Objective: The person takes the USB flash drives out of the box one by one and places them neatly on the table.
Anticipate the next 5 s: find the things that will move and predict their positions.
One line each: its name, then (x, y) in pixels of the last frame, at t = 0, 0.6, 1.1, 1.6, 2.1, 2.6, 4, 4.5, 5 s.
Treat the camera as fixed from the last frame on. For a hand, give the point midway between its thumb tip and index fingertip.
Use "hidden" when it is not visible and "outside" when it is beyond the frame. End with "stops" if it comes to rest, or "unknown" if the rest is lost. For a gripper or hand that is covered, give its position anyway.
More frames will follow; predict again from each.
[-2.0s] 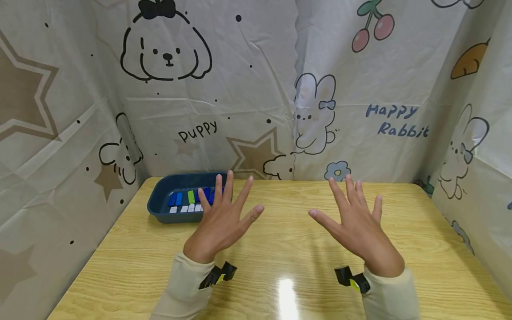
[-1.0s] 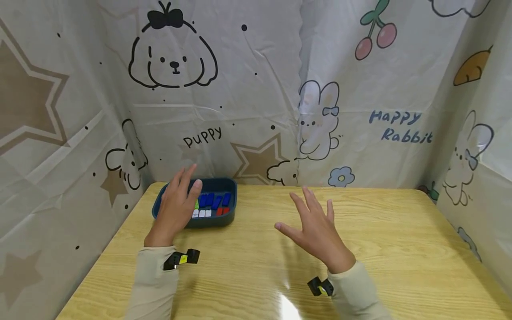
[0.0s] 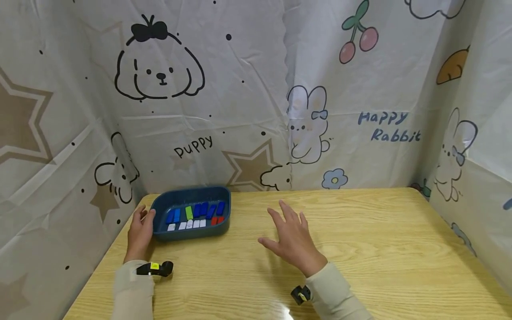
dark blue plastic box: (190, 213) (193, 214) (211, 216) (229, 218) (238, 220) (248, 222) (275, 220) (283, 221) (281, 222)
left hand: (145, 206) (155, 206) (171, 208) (186, 209) (195, 210) (207, 210) (235, 218) (240, 219) (240, 220)
right hand: (258, 222) (261, 223) (260, 225) (260, 227) (260, 226) (261, 225) (297, 220) (308, 221) unknown

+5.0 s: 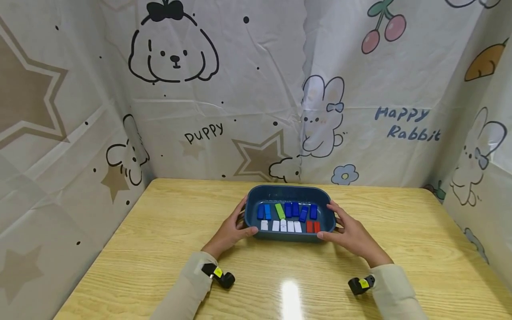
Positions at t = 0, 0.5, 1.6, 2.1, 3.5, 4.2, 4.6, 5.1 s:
red USB flash drive: (317, 228) (317, 228) (317, 228) (317, 228) (317, 228) (308, 234) stops

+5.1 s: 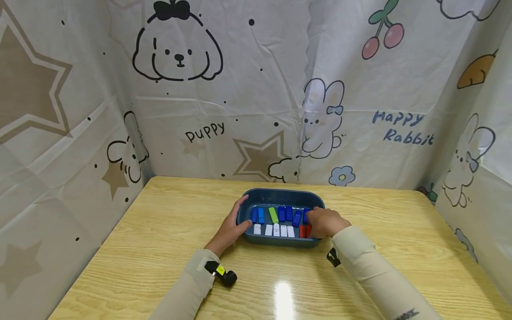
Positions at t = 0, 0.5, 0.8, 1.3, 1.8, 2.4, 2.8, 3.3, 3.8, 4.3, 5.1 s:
red USB flash drive: (309, 231) (309, 229) (311, 224) (323, 222) (326, 247) (322, 261) (319, 265) (317, 269) stops
right hand: (303, 229) (301, 229) (303, 225) (315, 225) (318, 249) (315, 261) (314, 264) (312, 267) (310, 268) (308, 266) (296, 222)

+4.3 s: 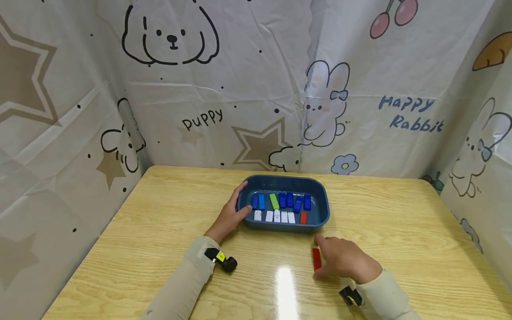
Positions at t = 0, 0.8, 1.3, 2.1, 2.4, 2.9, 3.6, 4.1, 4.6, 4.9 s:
red USB flash drive: (303, 218) (303, 218) hidden hidden hidden (303, 209) (310, 214) (310, 248) (308, 248) (309, 257)
right hand: (308, 256) (297, 213) (292, 214) (297, 217) (295, 215) (298, 207) (301, 206) (301, 239) (299, 240) (299, 244)

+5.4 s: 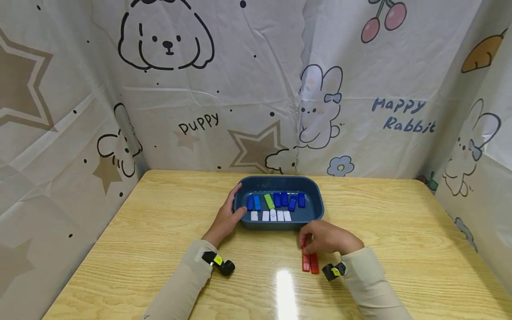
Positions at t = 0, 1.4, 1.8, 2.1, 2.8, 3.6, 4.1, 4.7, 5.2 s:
right hand: (296, 246) (293, 245) (285, 216) (284, 215) (282, 216) (284, 221) (283, 221) (288, 212) (289, 205)

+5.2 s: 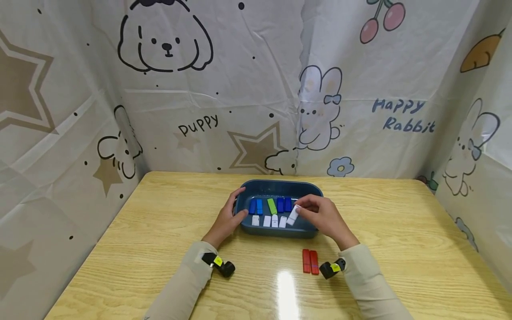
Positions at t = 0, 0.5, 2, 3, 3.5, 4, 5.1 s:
white USB flash drive: (294, 215) (296, 231) (297, 258) stops
right hand: (289, 206) (288, 219) (285, 246) (286, 252) (286, 252) (286, 253) (278, 226)

